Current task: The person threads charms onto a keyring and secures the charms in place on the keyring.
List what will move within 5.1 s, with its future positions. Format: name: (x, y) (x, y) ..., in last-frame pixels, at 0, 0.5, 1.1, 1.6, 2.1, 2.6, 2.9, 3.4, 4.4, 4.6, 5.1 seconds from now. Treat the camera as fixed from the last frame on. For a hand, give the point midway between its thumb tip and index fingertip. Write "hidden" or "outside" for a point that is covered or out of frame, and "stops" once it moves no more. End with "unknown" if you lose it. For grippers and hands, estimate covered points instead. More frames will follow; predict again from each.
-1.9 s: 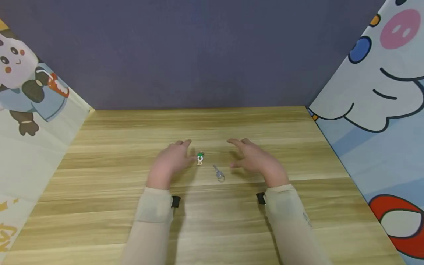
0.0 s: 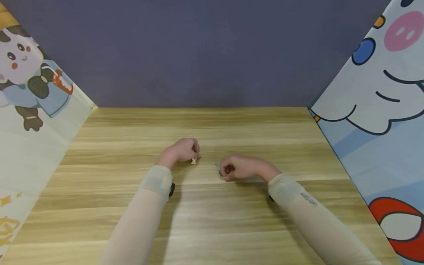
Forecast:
green and white figure charm with gold ring: (195, 159) (196, 159) (209, 153) (207, 157) (204, 156) (204, 148) (203, 146) (206, 146) (213, 148) (213, 146) (214, 142)
silver key on keyring: (220, 172) (223, 171) (230, 148) (232, 146) (227, 143) (226, 142) (225, 142) (222, 141) (220, 141) (221, 139) (220, 137)
left hand: (200, 155) (199, 155) (205, 143) (205, 143) (205, 141) (207, 139) (207, 139) (209, 139) (214, 139) (215, 134) (214, 130)
right hand: (227, 180) (230, 171) (235, 149) (231, 142) (227, 142) (223, 141) (223, 140) (221, 138) (217, 140) (218, 137) (218, 133)

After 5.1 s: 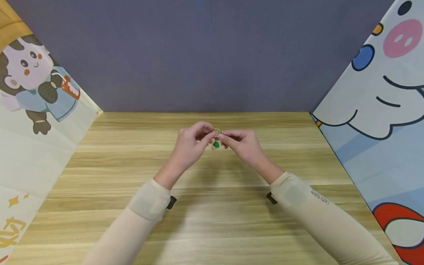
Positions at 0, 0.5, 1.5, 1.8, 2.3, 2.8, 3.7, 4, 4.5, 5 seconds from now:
green and white figure charm with gold ring: (216, 145) (216, 143) (214, 145) (216, 145) (217, 145) (218, 147) (221, 152) (217, 157) hidden hidden
silver key on keyring: (222, 140) (222, 139) (226, 144) (223, 144) (224, 144) (224, 144) (230, 149) (230, 148) (233, 155) (233, 162)
left hand: (216, 133) (217, 133) (215, 131) (216, 131) (217, 132) (218, 135) (223, 142) (221, 146) (219, 150) (220, 158)
right hand: (220, 137) (219, 135) (224, 133) (224, 133) (223, 132) (223, 134) (223, 142) (220, 146) (222, 151) (222, 159)

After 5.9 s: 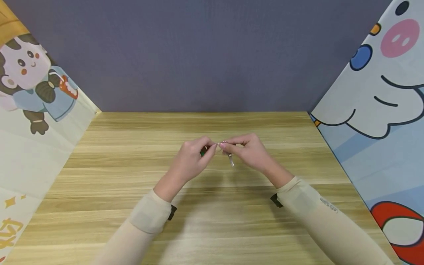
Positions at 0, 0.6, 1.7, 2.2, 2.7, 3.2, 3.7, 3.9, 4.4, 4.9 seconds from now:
green and white figure charm with gold ring: (203, 152) (203, 151) (202, 154) (208, 166) (207, 169) (207, 170) (208, 170) (216, 157) (215, 165) (216, 166)
silver key on keyring: (230, 156) (228, 154) (227, 158) (230, 161) (230, 161) (228, 160) (226, 162) (226, 163) (227, 168) (229, 165)
left hand: (216, 148) (215, 144) (217, 152) (218, 155) (217, 154) (216, 152) (214, 153) (215, 154) (216, 160) (218, 154)
right hand: (222, 147) (222, 144) (219, 154) (220, 156) (220, 154) (219, 151) (218, 151) (217, 153) (220, 158) (222, 155)

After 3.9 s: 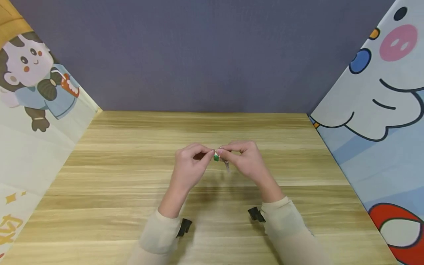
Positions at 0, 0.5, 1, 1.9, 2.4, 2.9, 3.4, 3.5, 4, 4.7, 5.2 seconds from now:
green and white figure charm with gold ring: (217, 157) (216, 165) (217, 166) (219, 159) (218, 161) stops
left hand: (216, 154) (217, 159) (219, 154) (220, 143) (218, 144) (216, 148) (218, 151) stops

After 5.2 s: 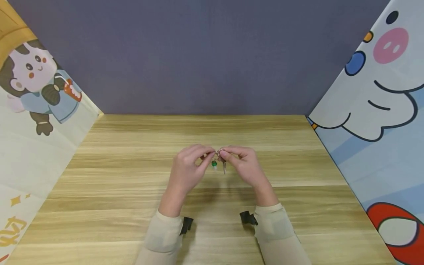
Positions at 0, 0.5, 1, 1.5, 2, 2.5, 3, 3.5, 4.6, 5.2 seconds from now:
green and white figure charm with gold ring: (214, 164) (215, 164) (216, 166) (214, 165) (212, 166) (205, 165) (199, 164) (198, 166) (198, 163) (199, 166)
silver key on keyring: (224, 162) (224, 161) (223, 163) (224, 163) (224, 165) (225, 157) (231, 158) (232, 161) (229, 162) (226, 164)
left hand: (216, 154) (216, 154) (216, 154) (214, 154) (213, 154) (210, 154) (213, 164) (206, 170) (200, 167) (201, 169)
right hand: (221, 154) (221, 154) (220, 155) (220, 156) (220, 158) (217, 160) (226, 159) (228, 163) (225, 165) (224, 167)

